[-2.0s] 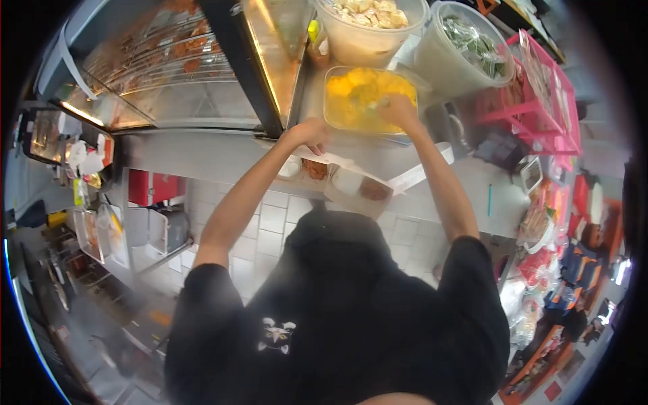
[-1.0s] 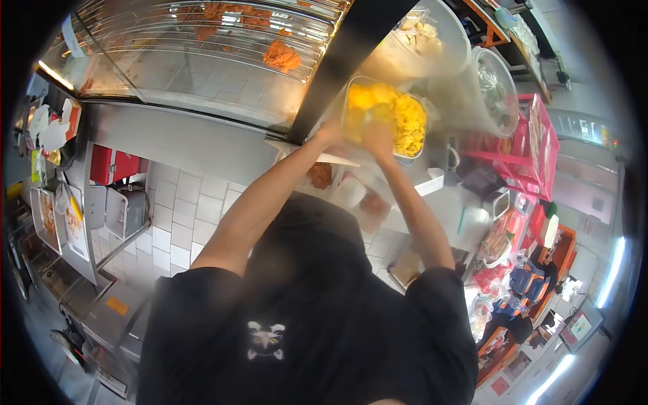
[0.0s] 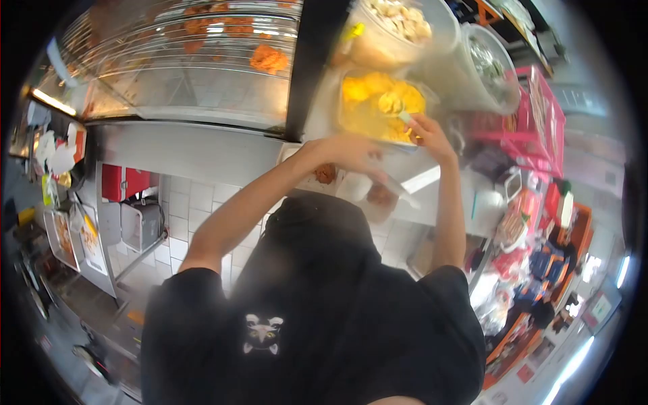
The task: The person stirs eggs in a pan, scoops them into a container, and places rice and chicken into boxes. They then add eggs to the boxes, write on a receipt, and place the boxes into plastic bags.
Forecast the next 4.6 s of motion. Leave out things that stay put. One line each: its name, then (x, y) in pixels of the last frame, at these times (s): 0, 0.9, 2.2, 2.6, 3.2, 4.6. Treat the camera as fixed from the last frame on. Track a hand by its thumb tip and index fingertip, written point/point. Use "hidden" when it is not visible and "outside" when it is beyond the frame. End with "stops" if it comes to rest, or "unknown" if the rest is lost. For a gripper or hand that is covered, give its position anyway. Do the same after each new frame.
light green plastic scoop: (399, 110) (419, 163) (374, 111) stops
portion of scrambled egg: (391, 102) (382, 176) stops
left hand: (378, 166)/(365, 151) (378, 169)/(383, 161) unknown
right hand: (409, 123)/(403, 124) (423, 193)/(426, 185) unknown

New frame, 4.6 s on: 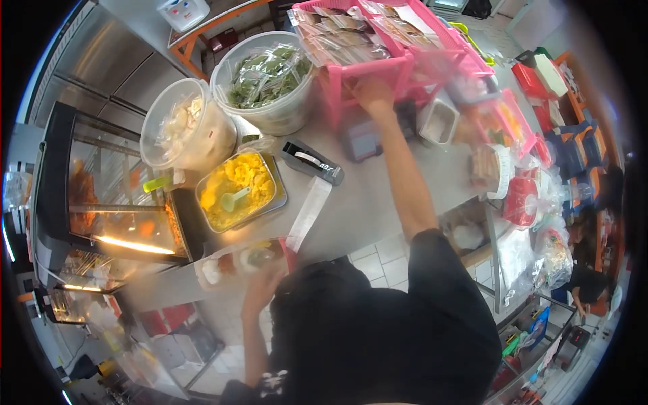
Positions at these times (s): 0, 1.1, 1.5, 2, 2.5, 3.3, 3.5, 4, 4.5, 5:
orange sauce packet: hidden (306, 246) (276, 269) hidden hidden (252, 281) (206, 274) stops
teal pen: (407, 185) (407, 185) (407, 185) (407, 185) (407, 185) (407, 185) (407, 185) (342, 226) (321, 215) (322, 213)
left hand: (282, 272)/(277, 273) (290, 277)/(281, 263) (277, 282)/(274, 276) (256, 267)/(251, 262) (265, 279)/(262, 275) (238, 275)/(239, 272) (202, 274)/(196, 272) (324, 249)/(314, 226) (327, 252)/(317, 231) (331, 249)/(320, 230)
right hand: (352, 91)/(361, 86) (312, 235)/(314, 235) (285, 272)/(287, 268) (337, 131)/(346, 115) (338, 133)/(346, 112) (371, 192)/(376, 178) (412, 181)/(418, 169) (346, 217)/(344, 219) (326, 216)/(323, 208) (326, 215)/(320, 210)

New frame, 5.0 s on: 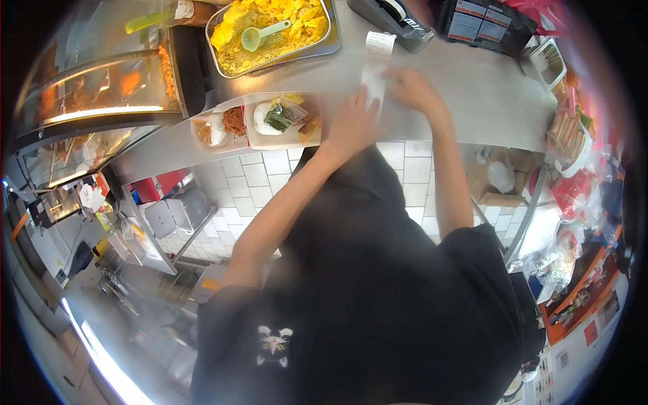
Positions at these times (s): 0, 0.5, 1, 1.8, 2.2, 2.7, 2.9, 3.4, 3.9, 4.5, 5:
red and white takeaway box with rice and chicken: (221, 128) (221, 128) (221, 128) (221, 128) (221, 128) (221, 128) (221, 128) (225, 127) (211, 129) (199, 139) (199, 139)
long white paper receipt: (375, 76) (375, 74) (373, 73) (371, 76) (372, 76) (373, 76) (372, 77) (361, 80) stops
teal pen: (389, 79) (415, 75) (375, 67) (402, 76) (396, 114) (393, 104) (392, 88) (394, 67) stops
left hand: (383, 128)/(377, 99) (381, 128)/(377, 100) (380, 128)/(376, 99) (374, 137)/(369, 113) (374, 138)/(374, 111) (373, 141)/(373, 114) (372, 143)/(373, 115) (192, 147)/(183, 143) (185, 153)/(181, 151) (227, 106)/(229, 95) (246, 121)/(250, 117)
right hand: (391, 84)/(383, 75) (410, 80)/(402, 72) (383, 72)/(372, 59) (392, 70)/(389, 68) (387, 107)/(386, 104) (382, 101)/(388, 99) (377, 84)/(389, 85) (308, 104)/(299, 79) (313, 130)/(316, 113) (291, 110)/(299, 94) (306, 117)/(325, 100)

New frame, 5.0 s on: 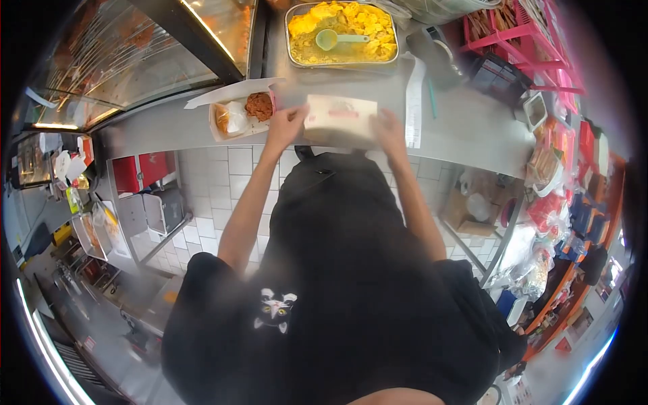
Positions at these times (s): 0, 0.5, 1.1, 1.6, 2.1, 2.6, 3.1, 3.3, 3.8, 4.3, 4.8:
red and white takeaway box with rice, chicken and egg: (340, 118) (341, 123) (340, 124) (342, 123) (352, 109) (362, 99) (365, 100) (365, 100) (366, 105) stops
red and white takeaway box with rice and chicken: (242, 115) (242, 115) (242, 115) (242, 115) (242, 115) (242, 115) (242, 115) (242, 115) (244, 114) (256, 108) (255, 114)
left hand: (308, 108)/(304, 107) (313, 121)/(303, 99) (324, 142)/(340, 107) (322, 136)/(347, 115) (358, 130)/(354, 98) (373, 122)/(366, 89) (375, 123)/(367, 89) (378, 114)/(363, 86) (200, 96)/(197, 89) (212, 118)/(215, 115) (224, 127)/(214, 103)
right hand: (371, 117)/(381, 110) (366, 130)/(377, 115) (359, 146)/(343, 111) (362, 142)/(347, 130) (459, 66)/(468, 64) (455, 94)/(458, 94) (381, 115)/(397, 118) (382, 116)/(392, 116) (321, 77)/(327, 65) (262, 102)/(272, 96) (256, 121)/(253, 95)

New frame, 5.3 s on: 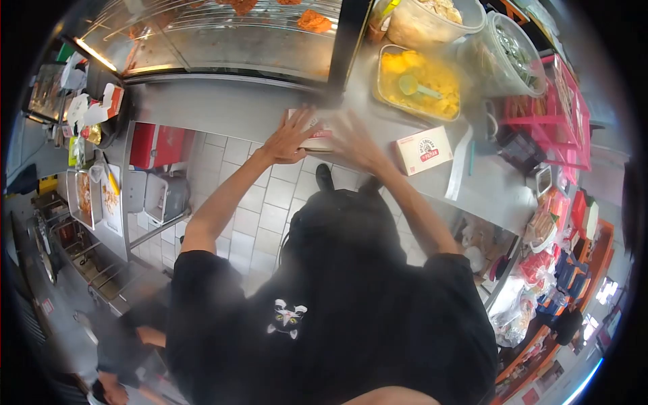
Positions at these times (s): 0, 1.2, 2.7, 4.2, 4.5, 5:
red and white takeaway box with rice and chicken: (319, 131) (419, 137) (434, 149) (428, 145) stops
clear plastic bag: hidden hidden (500, 301) (537, 249) (532, 247) (534, 241)
left hand: (308, 151)/(323, 122) (441, 168)/(446, 137) (484, 211)/(490, 197) (537, 250)/(533, 251) (524, 265)/(523, 261) (516, 242)/(512, 242)
right hand: (335, 151)/(325, 134) (493, 154)/(493, 155) (508, 296)/(510, 295) (529, 244)/(538, 236) (517, 266)/(525, 244) (540, 247)/(538, 237)

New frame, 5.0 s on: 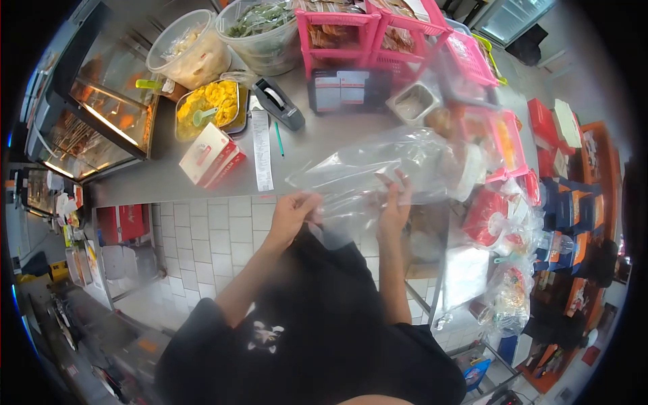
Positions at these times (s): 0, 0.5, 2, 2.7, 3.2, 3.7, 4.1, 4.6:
red and white takeaway box with rice, chicken and egg: (225, 165) (225, 165) (225, 165) (225, 165) (225, 165) (216, 165) (348, 158) (353, 164)
red and white takeaway box with rice and chicken: (208, 155) (208, 155) (208, 155) (208, 155) (208, 155) (210, 154) (347, 142) (331, 161)
clear plastic bag: (364, 180) (335, 204) (345, 240) (340, 164) (350, 154) (356, 162) stops
left hand: (318, 197)/(323, 200) (340, 223)/(318, 218) (297, 231)/(309, 229) (306, 146)/(301, 144) (306, 145)/(302, 122) (190, 164)/(201, 163) (322, 130)/(321, 121) (315, 157)/(309, 158)
right hand: (395, 183)/(397, 172) (354, 203)/(357, 196) (382, 247)/(379, 244) (358, 173)/(361, 143) (334, 151)/(339, 133) (219, 135)/(227, 138) (374, 142)/(373, 144) (441, 91)/(444, 99)

